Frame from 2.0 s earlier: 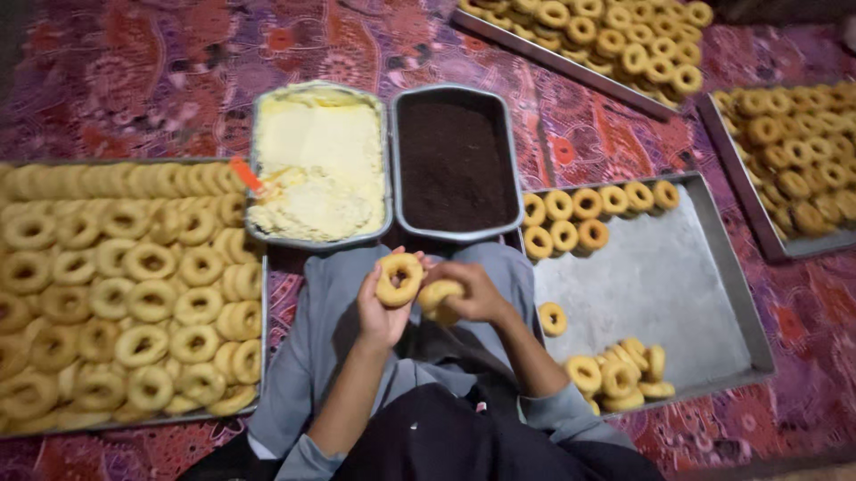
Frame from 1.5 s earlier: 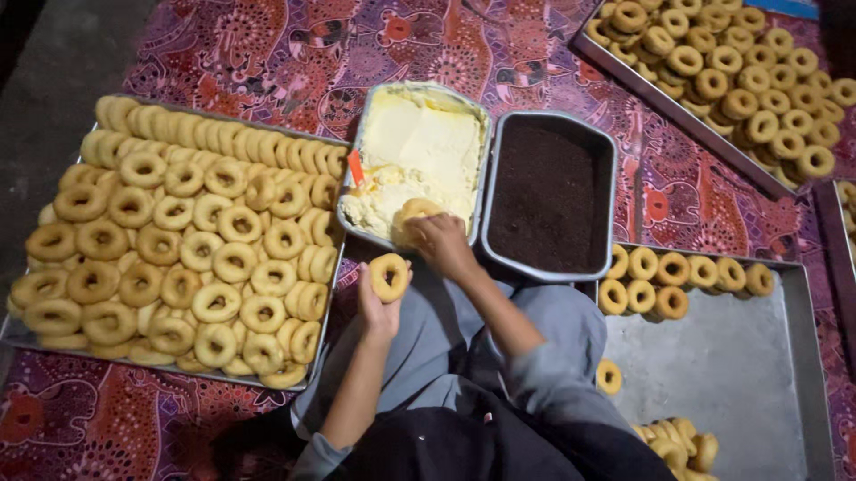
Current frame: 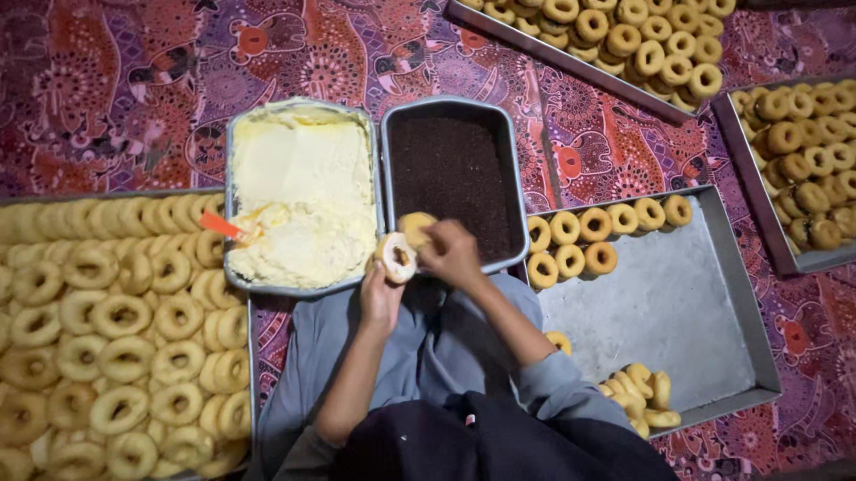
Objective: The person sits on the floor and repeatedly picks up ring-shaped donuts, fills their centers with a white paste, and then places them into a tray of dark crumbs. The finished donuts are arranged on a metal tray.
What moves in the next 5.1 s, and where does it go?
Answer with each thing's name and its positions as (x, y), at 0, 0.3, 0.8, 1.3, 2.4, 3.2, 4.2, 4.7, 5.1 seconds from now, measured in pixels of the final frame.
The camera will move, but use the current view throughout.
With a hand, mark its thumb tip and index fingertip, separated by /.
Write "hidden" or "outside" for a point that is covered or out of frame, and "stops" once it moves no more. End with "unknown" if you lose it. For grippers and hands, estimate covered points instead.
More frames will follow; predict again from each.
ring donut: (396, 258) (439, 222) (454, 224) (693, 247) hidden hidden hidden hidden hidden
ring donut: (417, 230) (474, 219) (451, 213) (692, 240) (696, 200) stops
ring donut: (556, 345) (556, 345) (556, 345) (556, 345) (558, 344) (462, 352) (292, 312) (288, 316) (298, 304)
ring donut: hidden hidden hidden hidden hidden (487, 336) (299, 274) (274, 307) (301, 285)
left hand: (380, 258)/(390, 243) (438, 229)/(433, 220) (441, 220)/(452, 212) (357, 302)/(375, 300) (300, 339)/(303, 332) (444, 335)/(464, 323) (260, 308)/(281, 301) (269, 312)/(288, 296) (280, 306)/(293, 285)
right hand: (422, 251)/(424, 234) (485, 217)/(482, 208) (486, 220)/(493, 202) (709, 242)/(711, 242) (562, 345)/(572, 335) (501, 335)/(500, 309) (310, 294)/(298, 287) (297, 309)/(287, 299) (312, 315)/(301, 301)

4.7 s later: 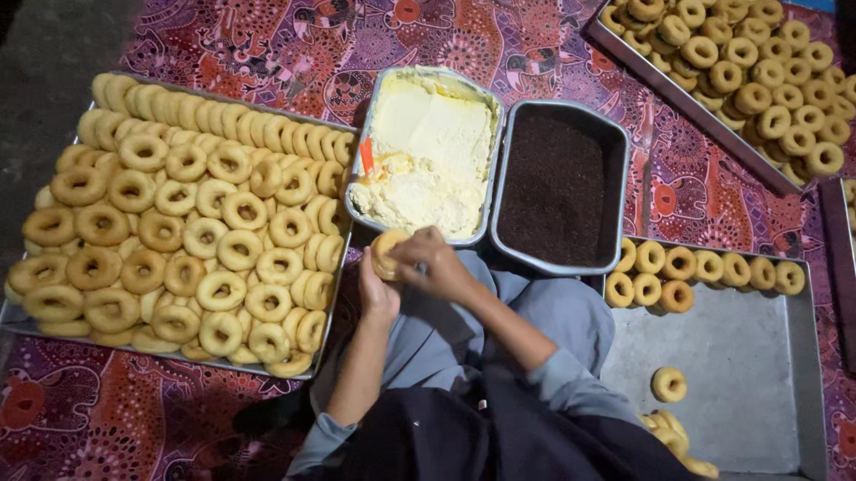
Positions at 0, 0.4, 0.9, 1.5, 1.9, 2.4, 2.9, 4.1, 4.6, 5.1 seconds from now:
ring donut: (384, 263) (402, 254) (542, 217) (564, 229) (647, 338) hidden hidden hidden hidden hidden
ring donut: (392, 247) (428, 233) (560, 231) (561, 220) (645, 331) (616, 321) stops
ring donut: (669, 385) (669, 385) (669, 385) (669, 385) (669, 385) (671, 377) (663, 437) (385, 263) (391, 260) (505, 229)
ring donut: hidden hidden hidden hidden hidden hidden hidden (421, 212) (404, 250) (546, 239)
left hand: (366, 254)/(385, 246) (381, 251)/(397, 236) (523, 230)/(518, 225) (530, 221)/(545, 217) (563, 242)/(555, 211) (544, 252)/(538, 229) (538, 281)/(536, 261) (359, 259)/(374, 246) (372, 248)/(393, 235) (511, 227)/(509, 222)
right hand: (412, 255)/(407, 243) (428, 264)/(425, 247) (563, 239)/(564, 231) (577, 232)/(593, 216) (640, 334)/(647, 334) (682, 375)/(703, 373) (664, 455)/(671, 433) (413, 245)/(410, 233) (426, 263)/(420, 246) (548, 245)/(550, 231)

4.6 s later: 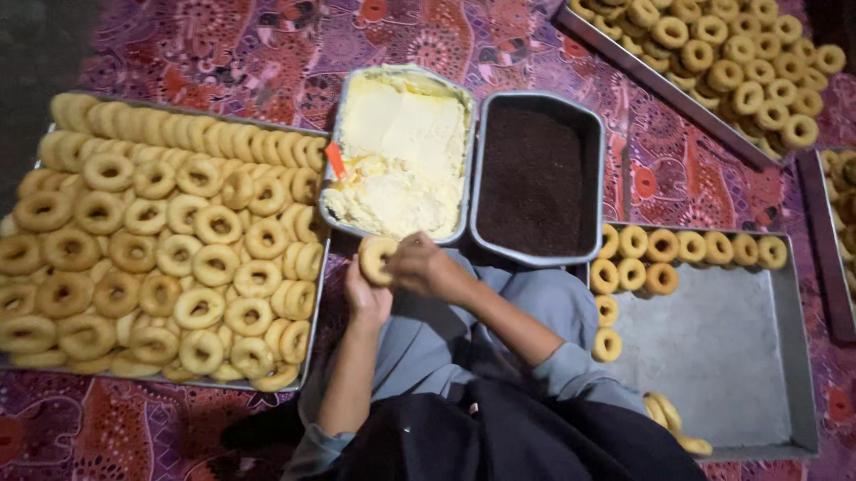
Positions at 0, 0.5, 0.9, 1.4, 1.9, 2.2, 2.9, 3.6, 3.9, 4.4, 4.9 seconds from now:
ring donut: (374, 265) (495, 223) (509, 209) (603, 258) hidden hidden hidden hidden hidden hidden hidden
ring donut: (383, 255) (527, 232) (547, 211) (605, 254) (630, 303) stops
ring donut: (607, 345) (607, 345) (607, 345) (607, 345) (607, 345) (650, 364) (502, 289) (359, 275) (359, 269) (362, 264) (404, 253)
ring donut: hidden hidden hidden hidden hidden hidden (532, 276) (380, 257) (375, 250) (372, 245) (414, 243)
left hand: (353, 255)/(374, 240) (491, 222)/(489, 218) (498, 203)/(504, 202) (532, 226)/(520, 204) (523, 239)/(516, 213) (529, 249)/(523, 224) (491, 275)/(491, 265) (332, 268)/(352, 255) (329, 264)/(354, 248) (337, 263)/(356, 249) (382, 251)/(396, 235)
right hand: (406, 267)/(398, 251) (530, 237)/(531, 223) (558, 227)/(559, 211) (619, 267)/(621, 266) (631, 321)/(637, 320) (643, 365)/(653, 362) (542, 281)/(543, 266) (391, 249)/(379, 235) (384, 270)/(379, 247) (386, 256)/(378, 241) (434, 260)/(428, 242)

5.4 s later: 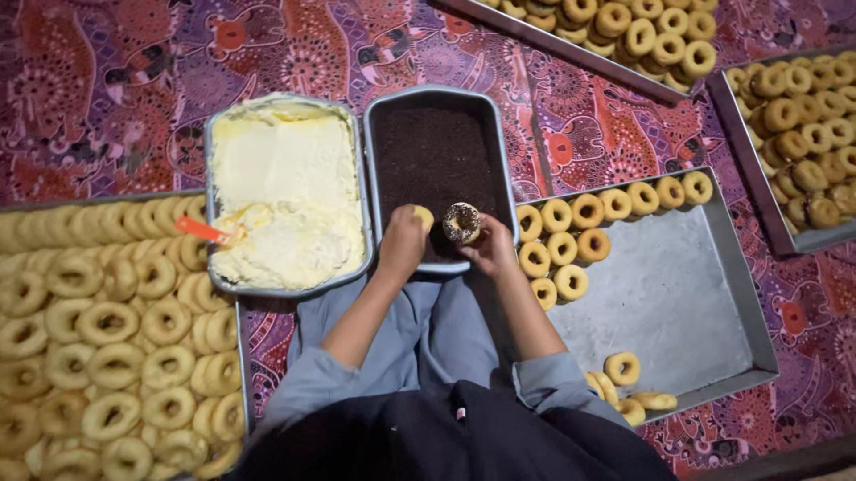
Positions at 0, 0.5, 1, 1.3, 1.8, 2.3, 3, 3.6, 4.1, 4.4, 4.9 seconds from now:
ring donut: (420, 219) (467, 222) (618, 249) hidden hidden hidden hidden hidden hidden hidden hidden
ring donut: (461, 223) (467, 211) (617, 241) (613, 226) stops
ring donut: (622, 369) (622, 369) (625, 364) (627, 361) (597, 375) (408, 327) (258, 309) (257, 301) (370, 254) (416, 216) (436, 214)
ring donut: hidden hidden hidden hidden hidden (426, 301) (259, 287) (282, 244) (409, 228) (462, 215) (438, 204)
left hand: (419, 220)/(415, 221) (441, 215)/(450, 212) (430, 233)/(418, 213) (417, 243)/(407, 223) (417, 279)/(411, 258) (399, 293)/(414, 285) (238, 309)/(257, 291) (237, 308)/(257, 285) (355, 249)/(367, 239) (418, 219)/(410, 213) (415, 208)/(428, 203)
right hand: (471, 225)/(465, 215) (496, 215)/(493, 202) (631, 239)/(628, 240) (618, 331)/(623, 326) (590, 371)/(592, 362) (431, 317)/(432, 282) (263, 299)/(248, 284) (271, 279)/(262, 266) (404, 243)/(404, 229) (473, 213)/(471, 205) (457, 207)/(467, 187)

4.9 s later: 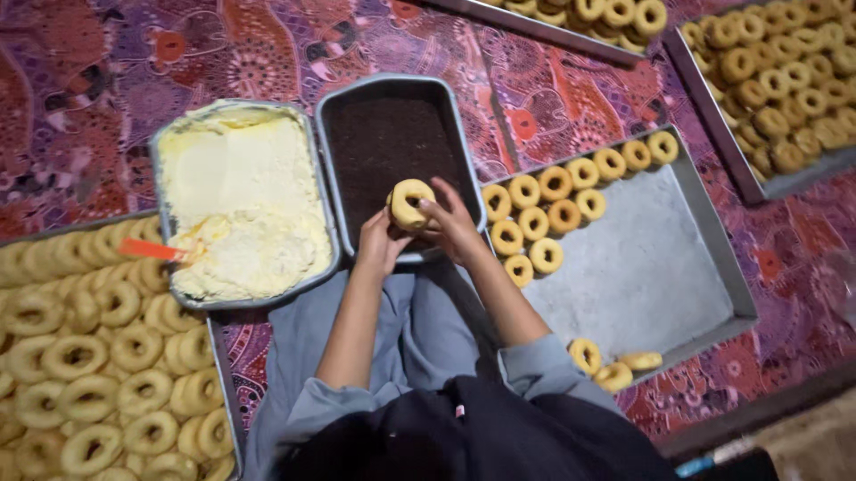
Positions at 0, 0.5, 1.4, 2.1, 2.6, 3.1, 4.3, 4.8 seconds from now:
ring donut: (407, 215) (585, 258) hidden hidden hidden hidden hidden hidden
ring donut: (412, 202) (592, 250) (571, 246) stops
ring donut: hidden hidden hidden (360, 320) (249, 342) (248, 321) (291, 296) (358, 155)
ring donut: hidden hidden hidden (379, 287) (237, 300) (217, 307) (284, 274) (412, 183)
left hand: (387, 209)/(401, 202) (393, 236)/(370, 212) (386, 285)/(367, 263) (334, 315)/(360, 300) (225, 351)/(231, 328) (214, 330)/(234, 308) (264, 303)/(283, 280) (367, 173)/(360, 170)
right hand: (428, 205)/(437, 183) (596, 246)/(601, 245) (594, 360)/(599, 339) (387, 284)/(397, 269) (256, 318)/(247, 301) (242, 316)/(231, 303) (300, 298)/(289, 283) (426, 192)/(422, 179)

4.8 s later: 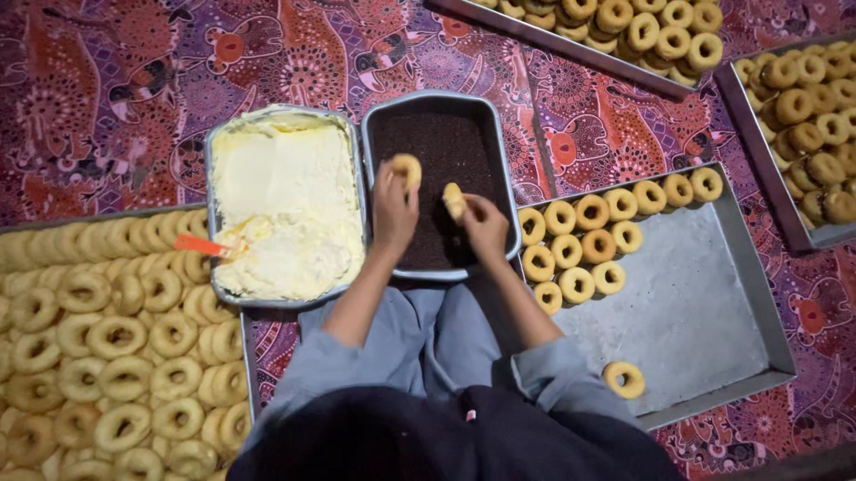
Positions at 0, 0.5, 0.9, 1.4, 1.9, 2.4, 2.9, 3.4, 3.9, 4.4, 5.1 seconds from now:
ring donut: (404, 172) (427, 210) (548, 223) (655, 243) hidden hidden hidden hidden hidden hidden hidden
ring donut: (455, 203) (433, 196) (556, 214) (657, 235) (650, 228) stops
ring donut: (623, 381) (623, 381) (623, 381) (623, 381) (623, 381) (623, 381) (623, 381) (635, 371) (536, 353) (315, 345) (251, 324)
ring donut: hidden hidden hidden hidden hidden hidden hidden hidden (549, 344) (316, 338) (257, 269)
left hand: (411, 190)/(404, 188) (409, 207)/(423, 197) (450, 213)/(443, 205) (414, 186)/(410, 177) (319, 259)/(316, 243) (273, 302)/(273, 283) (334, 294)/(338, 277) (372, 345)/(373, 334) (415, 359)/(417, 340) (287, 340)/(307, 323) (223, 332)/(235, 316)
right hand: (466, 212)/(464, 199) (457, 212)/(463, 194) (569, 226)/(564, 221) (663, 232)/(668, 238) (403, 177)/(401, 165) (444, 190)/(443, 177) (480, 298)/(499, 266) (628, 376)/(632, 365) (545, 356)/(544, 325) (331, 353)/(322, 339) (268, 290)/(251, 274)

